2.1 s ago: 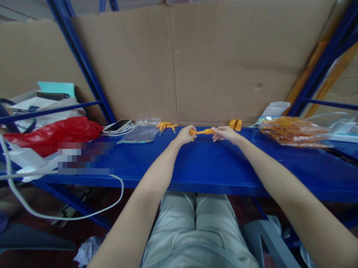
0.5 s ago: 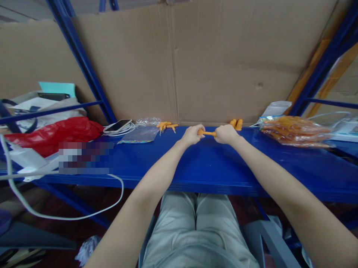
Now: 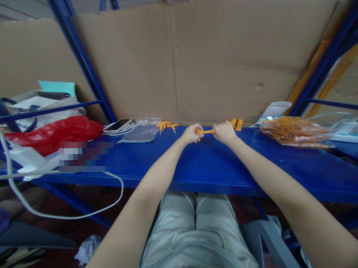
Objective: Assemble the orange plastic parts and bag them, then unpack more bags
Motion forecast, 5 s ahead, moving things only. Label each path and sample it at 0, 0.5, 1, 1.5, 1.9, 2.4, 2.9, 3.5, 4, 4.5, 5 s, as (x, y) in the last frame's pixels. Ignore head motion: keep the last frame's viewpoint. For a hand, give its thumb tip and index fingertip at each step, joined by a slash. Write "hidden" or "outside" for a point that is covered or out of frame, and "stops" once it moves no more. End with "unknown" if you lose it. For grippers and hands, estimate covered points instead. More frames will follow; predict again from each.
orange corkscrew with sleeve: (207, 132) (211, 133) (207, 134) (210, 131) (209, 131) (207, 133) (207, 133) (211, 133) (214, 134) (209, 133) (208, 134)
right hand: (215, 132)/(216, 130) (217, 136)/(218, 136) (214, 133)/(215, 133) (216, 133)/(218, 133) (216, 132)/(216, 130) (215, 134)/(216, 132) (215, 134)/(217, 133) (218, 135)/(219, 133) (218, 138)/(220, 137) (216, 134)/(217, 133) (214, 135)/(216, 135)

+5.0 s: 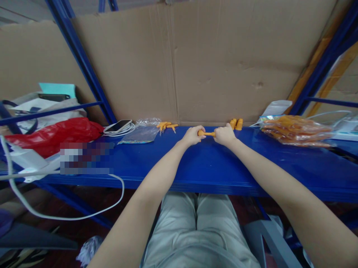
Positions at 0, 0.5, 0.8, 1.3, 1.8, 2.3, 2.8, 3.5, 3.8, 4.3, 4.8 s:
orange corkscrew with sleeve: (208, 134) (209, 134) (210, 133) (207, 134) (204, 136) (204, 137) (209, 134) (224, 131) (225, 133) stops
left hand: (204, 137)/(205, 134) (204, 136)/(205, 133) (204, 136)/(206, 133) (200, 135)/(203, 129) (194, 135)/(197, 129) (195, 135)/(196, 128) (196, 135)/(196, 128) (195, 136)/(196, 129) (195, 136)/(196, 128) (191, 135)/(186, 130) (187, 135)/(184, 131)
right hand: (214, 135)/(216, 134) (215, 135)/(217, 134) (215, 135)/(217, 134) (211, 136)/(214, 134) (208, 140)/(209, 136) (209, 139)/(210, 137) (213, 136)/(216, 135) (221, 131)/(228, 127) (222, 131)/(227, 129) (224, 128)/(228, 130) (224, 128)/(227, 130)

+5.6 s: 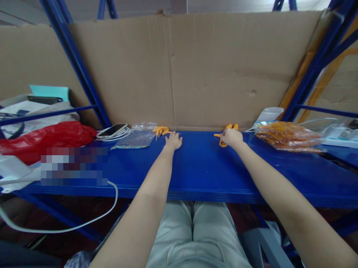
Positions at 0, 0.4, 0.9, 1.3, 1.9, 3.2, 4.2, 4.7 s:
orange corkscrew with sleeve: (222, 139) (222, 139) (222, 139) (222, 139) (222, 139) (215, 141) (214, 134) (214, 134)
orange T-handle corkscrew: (168, 132) (168, 132) (171, 133) (173, 133) (176, 133) (181, 136) stops
left hand: (180, 137)/(178, 133) (173, 135)/(171, 131) (169, 136)/(168, 131) (169, 135)/(168, 132) (174, 136)/(174, 134) (177, 137)/(177, 134) stops
right hand: (221, 135)/(224, 135) (222, 134)/(224, 135) (222, 134)/(224, 135) (222, 135)/(224, 135) (221, 134)/(224, 135) (213, 135)/(215, 139) (215, 136)/(213, 135) (219, 136)/(218, 136)

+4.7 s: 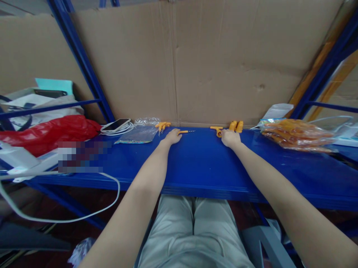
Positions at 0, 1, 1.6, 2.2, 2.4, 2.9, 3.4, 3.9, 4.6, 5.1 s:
orange T-handle corkscrew: (184, 132) (184, 132) (184, 133) (185, 134) (185, 133) (186, 135) (189, 137) (191, 134) stops
orange plastic sleeve: (232, 128) (232, 127) (232, 130) (231, 131) (232, 132) (230, 133) (226, 134) (221, 130) (213, 134) (207, 134)
left hand: (180, 134)/(180, 130) (180, 135)/(180, 130) (178, 133)/(180, 131) (178, 134)/(179, 133) (178, 135)/(179, 133) (179, 135)/(181, 134) (182, 139)/(185, 136) (186, 136)/(188, 135) (188, 137)/(190, 135) (189, 137)/(192, 136)
right hand: (222, 132)/(222, 133) (229, 128)/(229, 123) (226, 133)/(232, 130) (225, 134)/(229, 136) (226, 136)/(229, 137) (227, 138)/(228, 135) (225, 137)/(224, 131) (221, 134)/(218, 127) (216, 135)/(210, 130) (209, 138)/(205, 128)

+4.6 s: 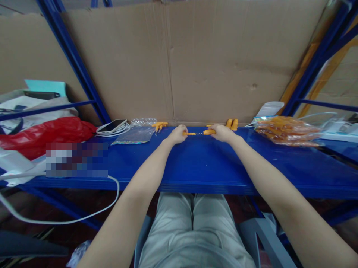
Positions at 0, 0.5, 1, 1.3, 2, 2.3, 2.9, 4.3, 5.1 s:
orange plastic sleeve: (209, 132) (203, 133) (200, 131) (201, 132) (203, 131) stops
right hand: (212, 133)/(206, 129) (205, 136)/(201, 127) (202, 133)/(201, 129) (202, 129)/(204, 136) (204, 129)/(204, 132) (206, 125)/(207, 135) (207, 126)/(207, 135) (205, 132)/(205, 135) (204, 132)/(205, 134)

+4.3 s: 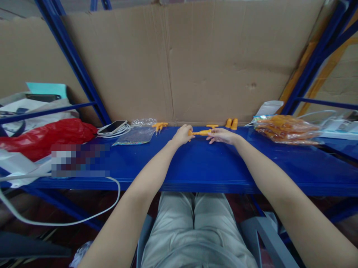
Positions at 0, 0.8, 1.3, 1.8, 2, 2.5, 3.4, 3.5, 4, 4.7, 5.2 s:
orange T-handle corkscrew: (194, 133) (194, 134) (193, 133) (193, 134) (193, 135) (192, 134) (206, 127) stops
left hand: (192, 137)/(192, 132) (192, 137)/(192, 132) (192, 136)/(192, 133) (192, 136)/(193, 127) (192, 135)/(193, 124) (189, 135)/(188, 129) (185, 136)/(186, 134) (185, 136)/(186, 134) (184, 136)/(186, 134) (170, 134)/(165, 131) (176, 135)/(174, 134)
right hand: (206, 132)/(206, 134) (205, 131)/(206, 134) (208, 124)/(207, 135) (205, 133)/(205, 135) (204, 132)/(206, 136) (201, 139)/(202, 138) (209, 133)/(209, 130) (209, 133)/(210, 130) (206, 136)/(207, 129) stops

